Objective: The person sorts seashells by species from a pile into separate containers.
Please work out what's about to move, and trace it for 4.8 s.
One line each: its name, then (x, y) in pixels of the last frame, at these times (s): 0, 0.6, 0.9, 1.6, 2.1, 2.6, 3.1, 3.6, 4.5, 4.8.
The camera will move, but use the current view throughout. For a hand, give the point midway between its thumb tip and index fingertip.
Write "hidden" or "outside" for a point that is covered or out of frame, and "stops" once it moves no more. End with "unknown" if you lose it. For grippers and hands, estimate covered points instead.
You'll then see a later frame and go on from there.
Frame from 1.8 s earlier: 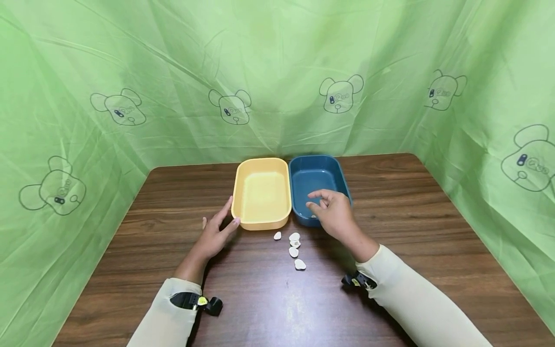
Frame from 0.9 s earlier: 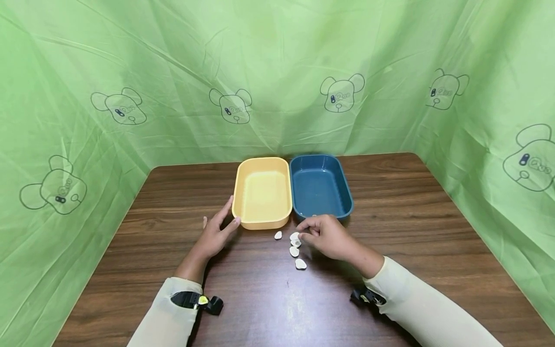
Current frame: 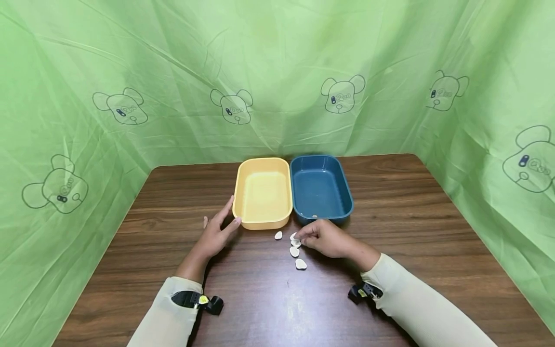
small white seashell: (297, 242) (297, 242) (297, 242) (296, 242) (296, 242) (298, 243) (298, 243) (298, 241) (301, 222) (306, 211)
right hand: (299, 243) (298, 246) (297, 246) (298, 250) (298, 249) (300, 247) (300, 245) (299, 243) (303, 224) (307, 214)

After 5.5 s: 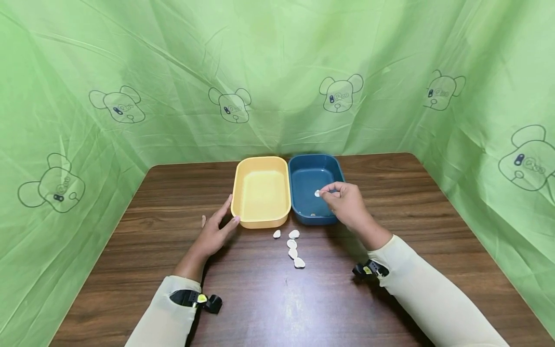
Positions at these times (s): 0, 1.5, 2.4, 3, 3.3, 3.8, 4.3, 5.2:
small white seashell: (317, 193) hidden (333, 204) stops
right hand: (320, 195) (303, 210) (297, 253) (299, 263) (300, 265) stops

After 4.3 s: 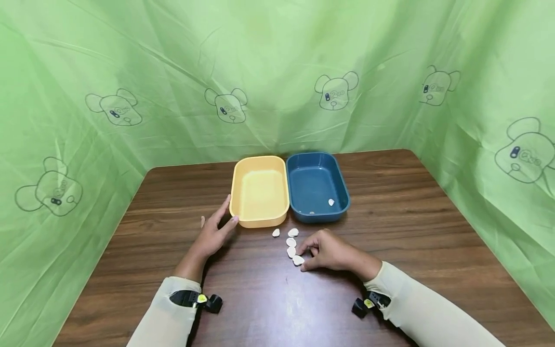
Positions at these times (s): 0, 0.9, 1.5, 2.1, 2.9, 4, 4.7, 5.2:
pointed white seashell: (298, 260) (298, 260) (300, 255) (301, 250) (300, 242) (288, 207) (278, 192) hidden
right hand: (298, 267) (298, 267) (299, 263) (300, 257) (299, 248) (285, 211) (276, 195) (269, 191)

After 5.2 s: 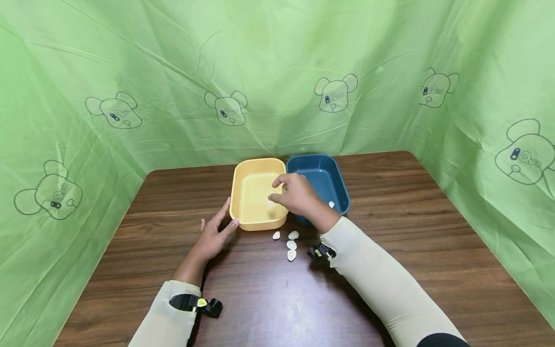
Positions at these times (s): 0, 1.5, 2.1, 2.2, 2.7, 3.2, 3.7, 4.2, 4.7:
right hand: (269, 193) (288, 236) (292, 244) stops

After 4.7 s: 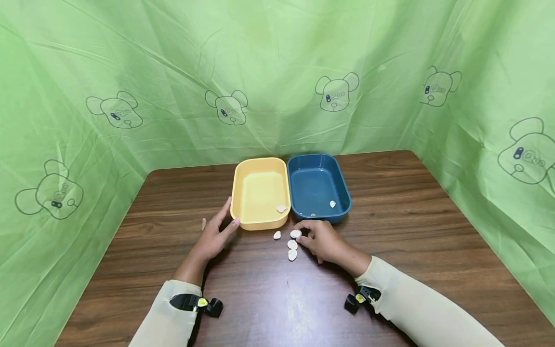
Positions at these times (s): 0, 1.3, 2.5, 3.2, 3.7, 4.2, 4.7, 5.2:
oval white seashell: (296, 233) (286, 224) (272, 195) (280, 213) stops
right hand: (294, 239) (283, 230) (269, 196) (274, 185) (276, 202) (283, 228) (290, 235) (293, 236)

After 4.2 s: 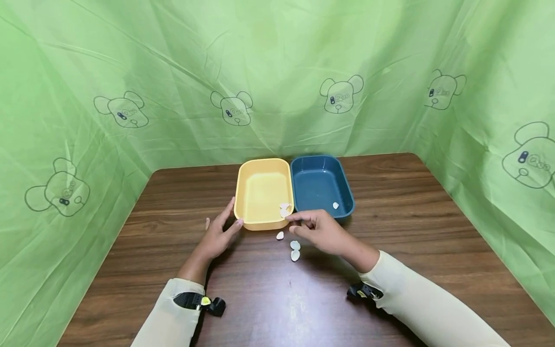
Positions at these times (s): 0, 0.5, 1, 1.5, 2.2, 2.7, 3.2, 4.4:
right hand: (286, 228) (293, 235) (297, 237) (298, 240) (295, 244) (294, 248) (294, 247) (294, 243)

